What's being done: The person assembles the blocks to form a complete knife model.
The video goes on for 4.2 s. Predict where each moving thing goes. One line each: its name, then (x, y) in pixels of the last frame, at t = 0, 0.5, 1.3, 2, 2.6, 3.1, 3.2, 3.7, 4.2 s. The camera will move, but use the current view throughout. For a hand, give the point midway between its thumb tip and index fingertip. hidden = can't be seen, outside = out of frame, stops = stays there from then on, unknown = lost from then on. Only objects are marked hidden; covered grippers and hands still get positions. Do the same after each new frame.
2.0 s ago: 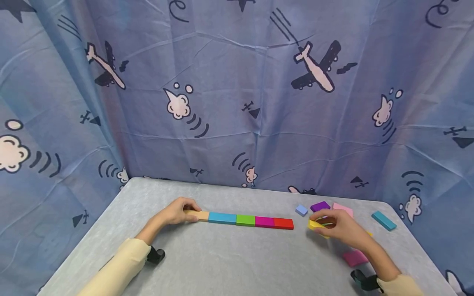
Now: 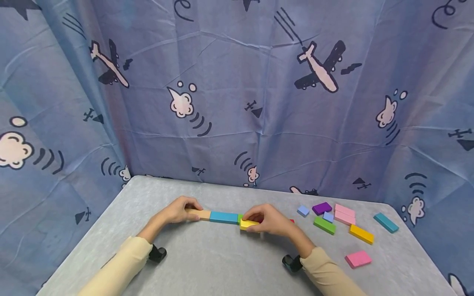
right hand: (252, 225) (248, 226) (249, 228) (249, 228) (260, 221) (306, 222) (315, 222) (337, 222) (336, 227)

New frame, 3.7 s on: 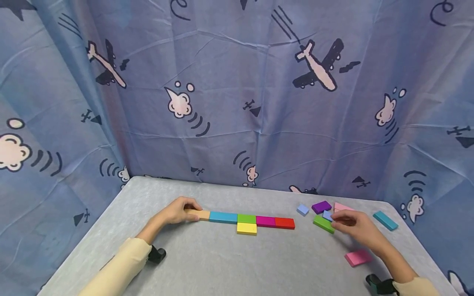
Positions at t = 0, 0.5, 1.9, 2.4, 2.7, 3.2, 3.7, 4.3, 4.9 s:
green block: (324, 224) (325, 224) (315, 222) (299, 221) (288, 220) (262, 220) (238, 221) (228, 223) (228, 225)
right hand: (337, 221) (336, 226) (323, 222) (309, 221) (298, 221) (273, 220) (249, 221) (240, 224) (240, 225)

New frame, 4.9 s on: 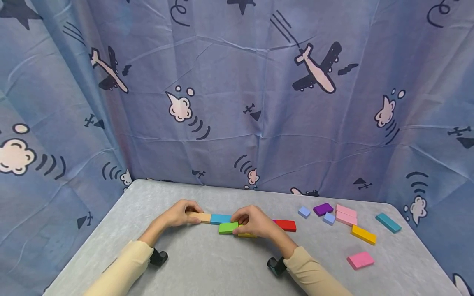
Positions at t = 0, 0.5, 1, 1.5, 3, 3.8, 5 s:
bright pink block: (361, 261) (361, 261) (361, 261) (361, 261) (361, 261) (362, 259) (327, 245)
right hand: (240, 227) (239, 227) (240, 228) (244, 220) (336, 234) (362, 255) (328, 240)

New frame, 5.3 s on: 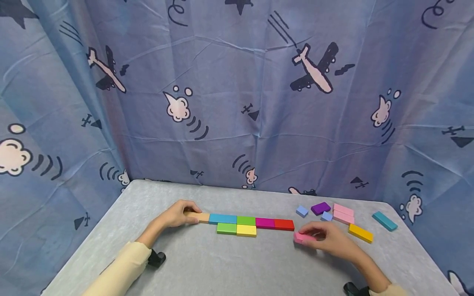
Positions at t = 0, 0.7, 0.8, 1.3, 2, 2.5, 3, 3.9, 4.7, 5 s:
bright pink block: (305, 239) (266, 229) (261, 229) (242, 233) (228, 236) stops
right hand: (308, 236) (269, 228) (264, 228) (245, 232) (231, 236) (228, 237) (228, 237) (256, 227) (311, 232) (327, 233)

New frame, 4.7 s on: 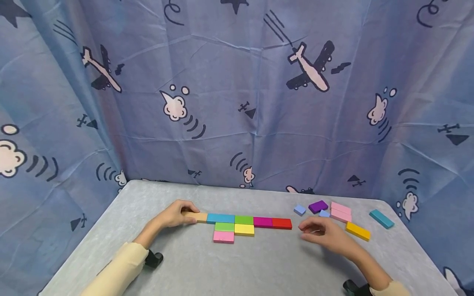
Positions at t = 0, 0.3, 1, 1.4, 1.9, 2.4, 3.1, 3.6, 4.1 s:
orange-yellow block: (358, 231) (358, 231) (357, 230) (358, 230) (357, 230) (357, 230) (340, 231) (314, 237) (286, 238)
right hand: (308, 230) (324, 231) (363, 228) (363, 229) (360, 228) (360, 228) (345, 230) (319, 234) (293, 237)

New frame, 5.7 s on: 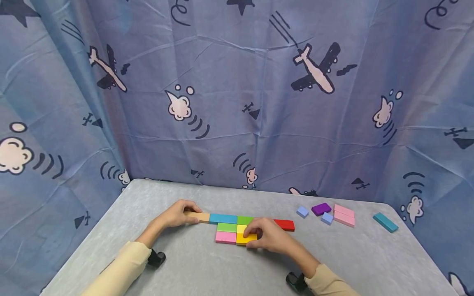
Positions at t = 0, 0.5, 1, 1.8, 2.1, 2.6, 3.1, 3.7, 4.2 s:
right hand: (252, 241) (253, 241) (260, 239) (267, 236) (291, 232) (343, 221) (361, 220) (356, 221) (355, 222)

